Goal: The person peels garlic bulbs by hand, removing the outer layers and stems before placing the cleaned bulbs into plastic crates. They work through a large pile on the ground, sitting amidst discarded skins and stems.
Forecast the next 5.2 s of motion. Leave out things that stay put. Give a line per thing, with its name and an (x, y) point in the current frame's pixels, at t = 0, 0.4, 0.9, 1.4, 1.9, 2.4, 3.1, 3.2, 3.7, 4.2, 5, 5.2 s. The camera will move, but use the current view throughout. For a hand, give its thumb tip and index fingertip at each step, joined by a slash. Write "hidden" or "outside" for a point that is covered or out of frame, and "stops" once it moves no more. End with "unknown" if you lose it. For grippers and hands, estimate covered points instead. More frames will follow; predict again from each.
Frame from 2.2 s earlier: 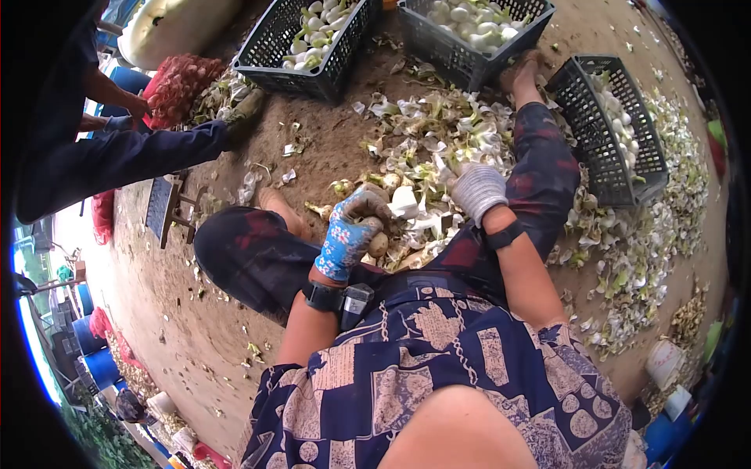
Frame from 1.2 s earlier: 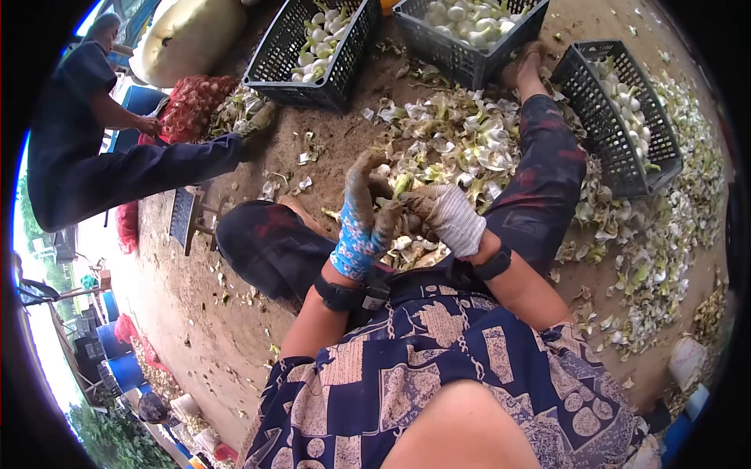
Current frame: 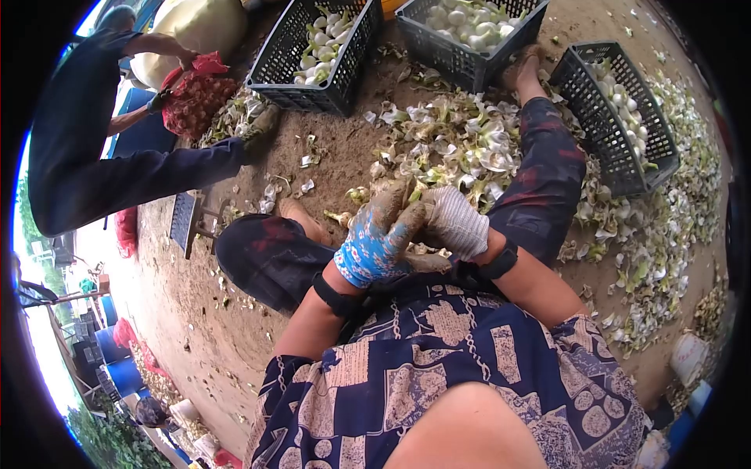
garlic bulb with green stem: (411, 211) (407, 209) (403, 207) (399, 205) (413, 201) (362, 193) (377, 211) (349, 197) (374, 186) (476, 152) hidden hidden
garlic bulb with green stem: hidden hidden hidden hidden hidden hidden hidden hidden hidden hidden (411, 164) (424, 175)
left hand: (438, 256)/(427, 200) (445, 270)/(446, 210) (453, 273)/(457, 221) (375, 165)/(399, 155) (397, 198)/(394, 178) (345, 185)/(352, 178) (340, 195)/(359, 186) (311, 191)/(335, 176) (343, 189)/(351, 189) (411, 159)/(419, 150) (410, 163)/(412, 154) (421, 179)/(416, 163)
right hand: (408, 213)/(404, 220) (413, 225)/(405, 217) (419, 230)/(410, 216) (426, 199)/(416, 202) (429, 202)/(421, 211) (472, 182)/(467, 159) (426, 209)/(418, 199) (441, 246)/(429, 242) (392, 193)/(390, 170) (487, 160)/(477, 123) (455, 162)/(452, 158) (427, 181)/(427, 188)

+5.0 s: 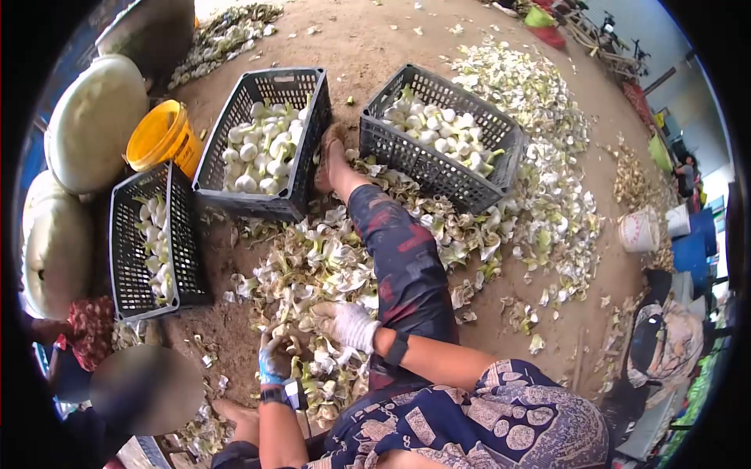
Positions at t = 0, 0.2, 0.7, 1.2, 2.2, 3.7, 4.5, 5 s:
garlic bulb with green stem: (284, 337) (296, 368) (312, 411) (317, 403) (308, 396) (300, 396) (287, 399) (289, 379)
left hand: (282, 339)/(279, 326) (295, 379)/(283, 361) (323, 420)/(294, 403) (329, 415)/(312, 400) (284, 396)/(303, 379) (282, 412)/(283, 378) (275, 401)/(273, 394) (287, 377)/(281, 362)
right hand: (314, 327)/(310, 321) (301, 372)/(306, 368) (318, 405)/(310, 405) (323, 403)/(324, 400) (322, 393)/(315, 393) (333, 401)/(331, 394) (306, 398)/(297, 382) (325, 383)/(288, 357)

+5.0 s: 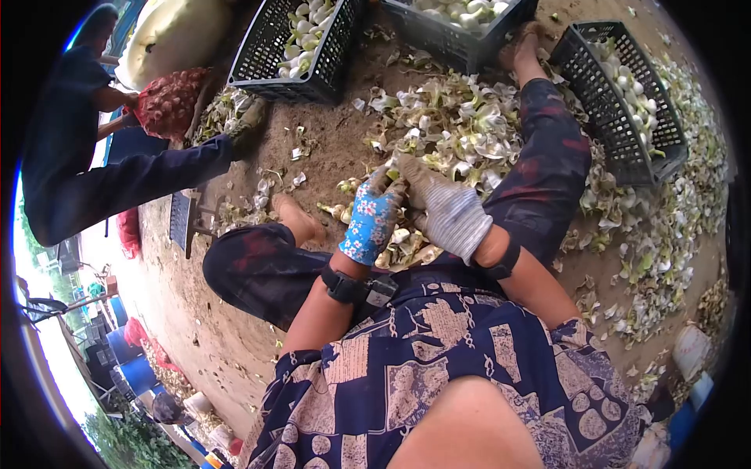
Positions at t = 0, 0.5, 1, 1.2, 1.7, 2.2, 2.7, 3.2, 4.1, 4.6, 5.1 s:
garlic bulb with green stem: hidden hidden (399, 168) (383, 198) (389, 222) (405, 242) (395, 239) (322, 177) hidden hidden hidden
garlic bulb with green stem: hidden hidden hidden hidden hidden hidden hidden hidden hidden (372, 173) (356, 201)
left hand: (395, 175)/(397, 161) (401, 182)/(390, 167) (391, 179)/(389, 151) (408, 219)/(372, 165) (398, 244)/(378, 192) (402, 220)/(406, 201) (377, 225)/(386, 212) (288, 185)/(304, 172) (337, 224)/(326, 212) (360, 175)/(356, 158) (371, 213)/(347, 176)
right hand: (428, 205)/(418, 150) (536, 98)/(531, 93) (417, 161)/(412, 158) (408, 189)/(399, 188) (406, 209)/(403, 209) (412, 236)/(388, 235) (437, 201)/(438, 196) (468, 208)/(467, 178) (336, 46)/(329, 45) (393, 185)/(389, 150) (388, 204)/(383, 154)

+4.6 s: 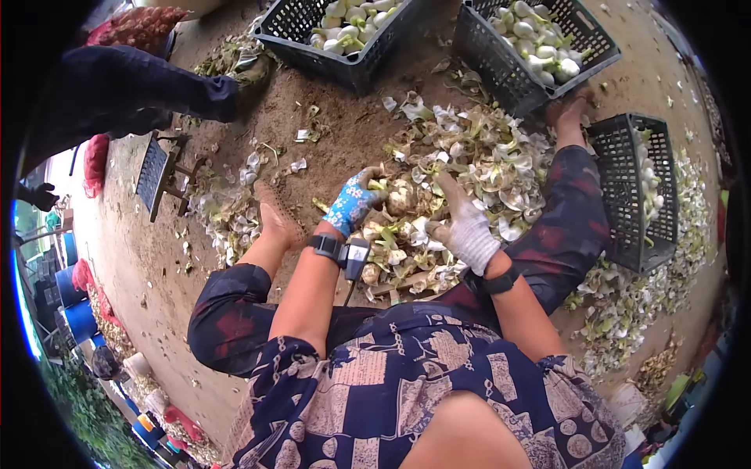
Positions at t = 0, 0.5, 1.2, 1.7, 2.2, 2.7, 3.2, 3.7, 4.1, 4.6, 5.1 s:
garlic bulb with green stem: (399, 196) (424, 265) (421, 305) (425, 261) (414, 255) (404, 250) (411, 286) (390, 272) (371, 253) (435, 231) hidden
left hand: (387, 195)/(384, 173) (435, 280)/(410, 224) (393, 286)/(438, 284) (412, 256)/(420, 225) (402, 236)/(406, 221) (418, 261)/(413, 226) (298, 235)/(352, 221) (380, 235)/(401, 238) (359, 222)/(375, 221) (321, 226)/(333, 231) (345, 207)/(335, 214)
right hand: (430, 226)/(435, 185) (470, 290)/(470, 224) (465, 315)/(448, 300) (421, 309)/(417, 293) (430, 277)/(439, 259) (425, 255)/(426, 255) (434, 294)/(422, 292) (461, 320)/(450, 313) (461, 255)/(451, 228) (431, 228)/(427, 209) (416, 207)/(411, 197)

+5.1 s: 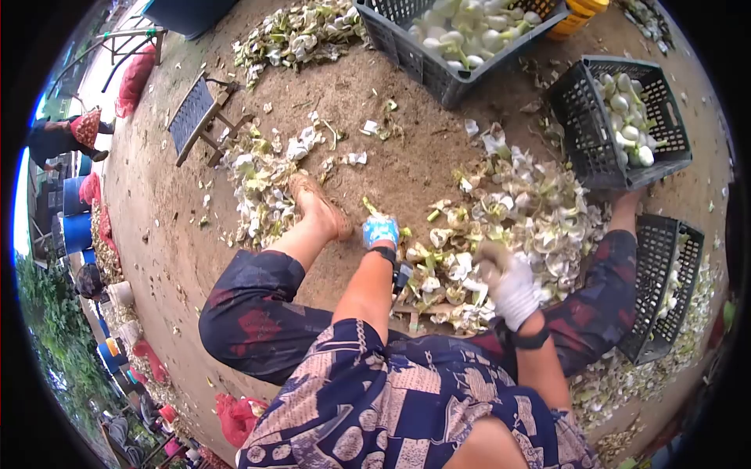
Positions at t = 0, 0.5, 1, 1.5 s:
garlic bulb with green stem: hidden (495, 306) (508, 372) (530, 391)
left hand: (393, 216)/(379, 219) (478, 334)/(491, 298) (485, 390)/(496, 374) (500, 390)/(529, 363)
right hand: (487, 263)/(484, 250) (495, 299)/(491, 300) (511, 362)/(507, 358) (540, 409)/(527, 384)

